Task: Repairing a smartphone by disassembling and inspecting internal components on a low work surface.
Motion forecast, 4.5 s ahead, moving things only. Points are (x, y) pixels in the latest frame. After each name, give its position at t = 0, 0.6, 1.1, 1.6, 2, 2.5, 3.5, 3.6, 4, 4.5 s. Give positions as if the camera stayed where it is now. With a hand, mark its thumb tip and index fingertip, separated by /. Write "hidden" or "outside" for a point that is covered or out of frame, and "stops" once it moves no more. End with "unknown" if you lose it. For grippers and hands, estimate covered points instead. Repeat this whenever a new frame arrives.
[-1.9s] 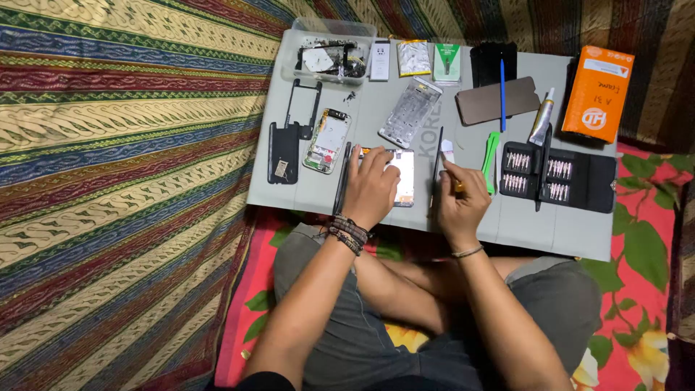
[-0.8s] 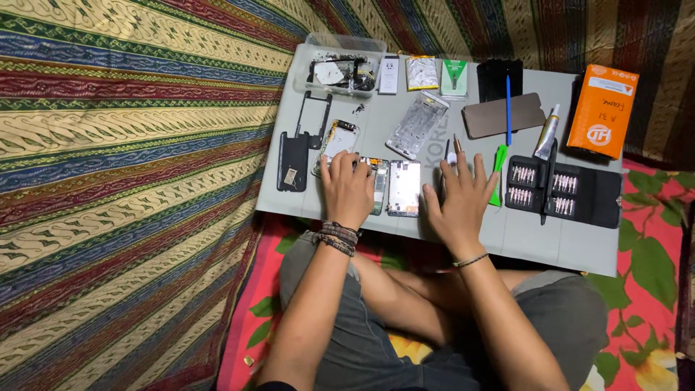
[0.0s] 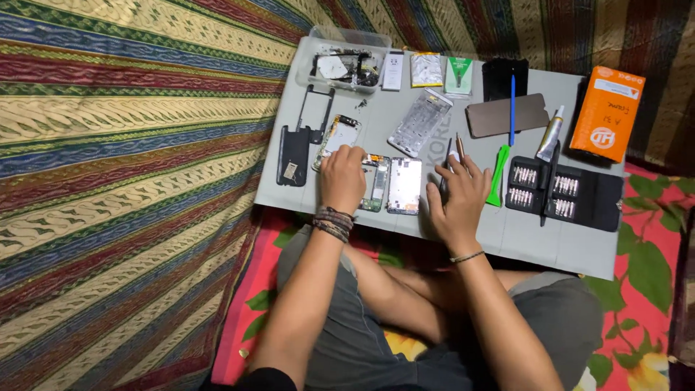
left hand: (357, 166)/(363, 159) (353, 162)/(357, 154) (360, 175)/(360, 169) (367, 170)/(363, 169) (383, 164)/(382, 166) (386, 166)/(386, 167) (375, 168)/(376, 160) (375, 167)/(375, 161) stops
right hand: (428, 184)/(436, 170) (429, 183)/(437, 172) (431, 183)/(436, 178) (426, 186)/(434, 181) (399, 181)/(397, 166) (392, 172)/(391, 166) (386, 166)/(386, 162) stops

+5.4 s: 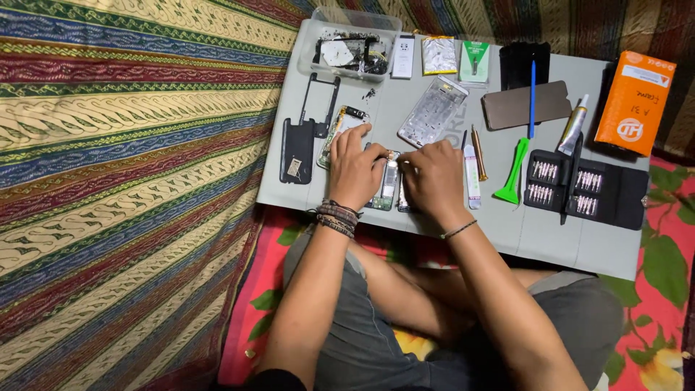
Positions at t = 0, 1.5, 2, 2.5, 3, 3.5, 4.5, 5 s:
left hand: (383, 161)/(382, 156) (385, 157)/(378, 151) (384, 156)/(374, 145) (381, 156)/(373, 143) (381, 155)/(371, 144) (381, 155)/(370, 143) (376, 160)/(379, 132) (377, 158)/(383, 147)
right hand: (405, 165)/(403, 161) (398, 163)/(403, 167) (395, 162)/(399, 166) (395, 164)/(399, 166) (393, 166)/(392, 162) (395, 170)/(390, 161) (397, 166)/(398, 165) (405, 179)/(404, 166)

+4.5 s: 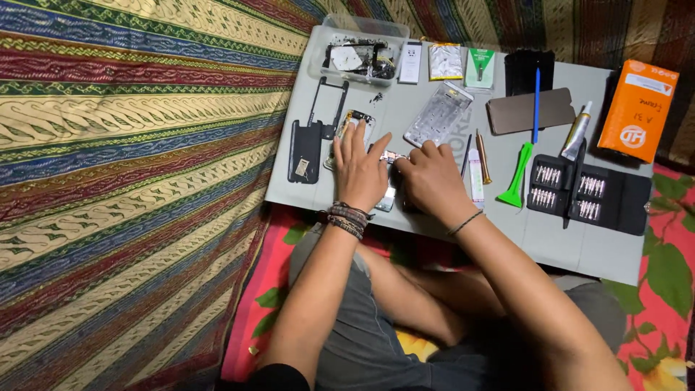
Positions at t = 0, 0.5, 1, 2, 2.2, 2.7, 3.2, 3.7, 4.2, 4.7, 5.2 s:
phone midframe with green circuit board: (387, 185) (388, 182) (387, 176) (366, 179) (369, 179) (380, 188) (386, 212) (388, 213) (389, 210) stops
thin black spudger: (465, 163) (465, 163) (465, 163) (467, 177) (465, 179) (500, 218) (466, 227) (495, 223) (481, 216) (473, 212) (470, 215)
left hand: (383, 163)/(387, 136) (384, 161)/(390, 150) (382, 155)/(385, 141) (345, 168)/(376, 162) (349, 168)/(378, 164) (366, 171)/(377, 152) (372, 191)/(390, 171) (380, 193)/(396, 171) (380, 189)/(396, 169) (387, 183)/(405, 175) (381, 184)/(382, 200)
right hand: (403, 169)/(404, 168) (411, 182)/(410, 169) (398, 192)/(402, 181) (456, 203)/(460, 192) (461, 199)/(465, 188) (484, 235)/(487, 200) (406, 190)/(417, 191) (426, 188)/(425, 183) (420, 186)/(415, 183) (416, 189)/(412, 184) (418, 192)/(413, 188)

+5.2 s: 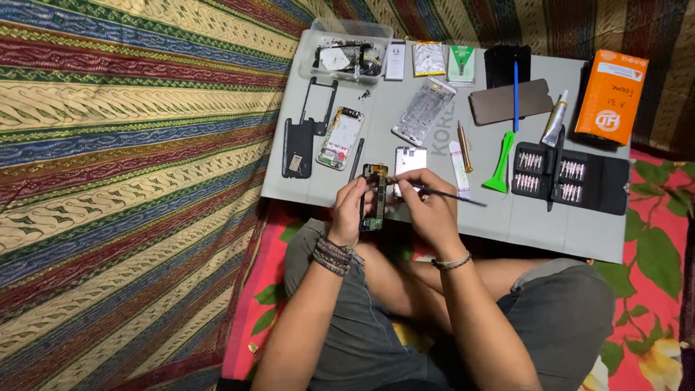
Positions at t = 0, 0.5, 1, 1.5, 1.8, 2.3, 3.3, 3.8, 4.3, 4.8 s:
thin black spudger: (442, 193) (431, 192) (432, 190) (436, 190) (432, 186) (428, 185) (440, 182) (445, 181) (447, 181) (441, 190)
left hand: (366, 178)/(368, 193) (362, 177)/(374, 172) (359, 179)/(370, 169) (361, 179)/(370, 173) (362, 176)/(371, 170) (362, 179)/(371, 171) (361, 177)/(366, 184) (363, 178)/(364, 187) (357, 172)/(373, 176) (357, 174)/(371, 175)
right hand: (402, 183)/(397, 180) (393, 184)/(387, 177) (393, 180)/(388, 175) (391, 178)/(386, 172) (395, 178)/(391, 172) (394, 172)/(390, 167) (396, 175)/(390, 168) (396, 173)/(391, 167) (402, 173)/(398, 170) (393, 190)/(390, 183)

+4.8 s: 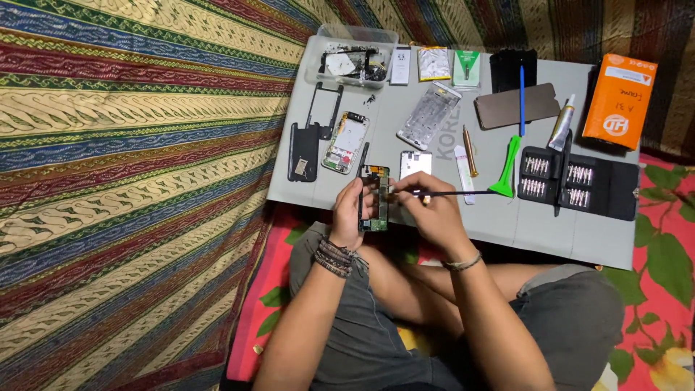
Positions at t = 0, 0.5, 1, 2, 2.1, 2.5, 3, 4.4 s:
phone midframe with green circuit board: (375, 198) (367, 191) (365, 192) (361, 192) (358, 193) (357, 191) (377, 157) (379, 171)
thin black spudger: (445, 193) (497, 197) (465, 174) (456, 160) stops
left hand: (362, 176)/(376, 178) (346, 174)/(370, 168) (340, 175)/(369, 168) (353, 178)/(361, 176) (355, 177)/(360, 176) (351, 175)/(358, 178) (379, 138)/(376, 137) (383, 152)/(380, 155)
right hand: (397, 193)/(394, 186) (484, 200)/(491, 175) (465, 201)/(474, 184) (441, 203)/(446, 193) (444, 202)/(448, 193) (452, 201)/(452, 196) (451, 170)/(452, 165) (450, 168)/(454, 163)

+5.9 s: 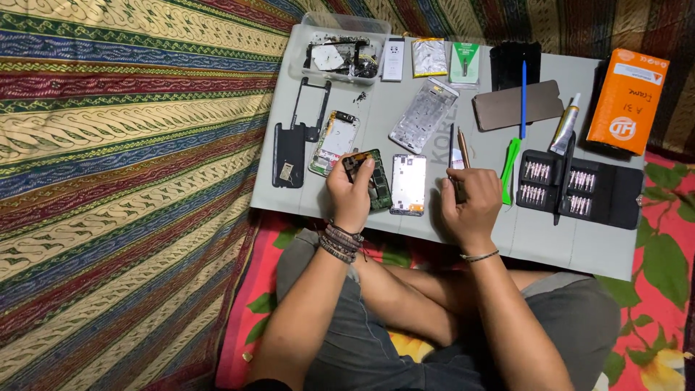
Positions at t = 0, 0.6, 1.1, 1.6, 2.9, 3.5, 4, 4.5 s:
phone midframe with green circuit board: (368, 181) (367, 182) (367, 184) (374, 181) (445, 197) (445, 189) (437, 184) (432, 185)
left hand: (368, 160)/(367, 161) (365, 161)/(363, 160) (369, 161)/(365, 161) (368, 158)/(369, 156) (408, 222)/(406, 186) (389, 214)/(387, 201) (395, 208)/(396, 199) (401, 193)/(398, 183)
right hand: (446, 177)/(447, 174) (447, 179)/(449, 175) (447, 179)/(449, 176) (406, 195)/(406, 182) (461, 212)/(466, 196) (458, 214)/(471, 193) (451, 215)/(465, 192) (452, 215)/(462, 190)

